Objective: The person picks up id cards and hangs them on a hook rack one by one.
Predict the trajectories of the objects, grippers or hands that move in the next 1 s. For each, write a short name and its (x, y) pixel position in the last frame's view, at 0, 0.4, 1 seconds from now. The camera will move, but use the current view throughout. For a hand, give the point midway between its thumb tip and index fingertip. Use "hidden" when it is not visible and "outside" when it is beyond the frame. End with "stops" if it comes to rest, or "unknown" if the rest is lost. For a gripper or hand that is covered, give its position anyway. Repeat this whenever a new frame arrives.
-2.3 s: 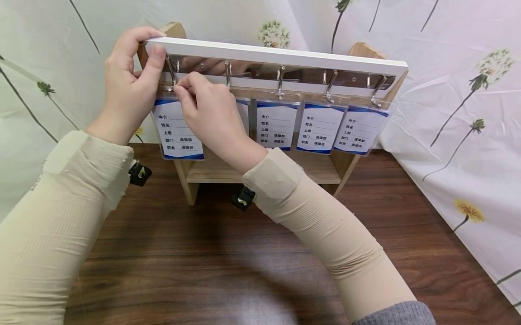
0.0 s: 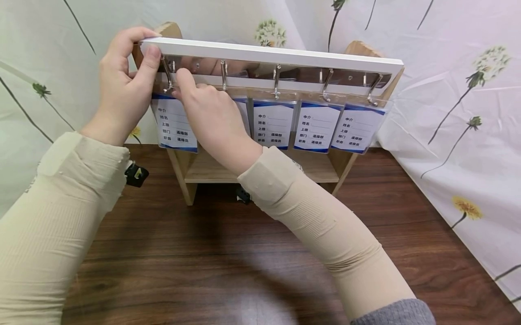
left hand: (149, 43) (149, 43) (132, 36)
right hand: (169, 90) (178, 91) (223, 74)

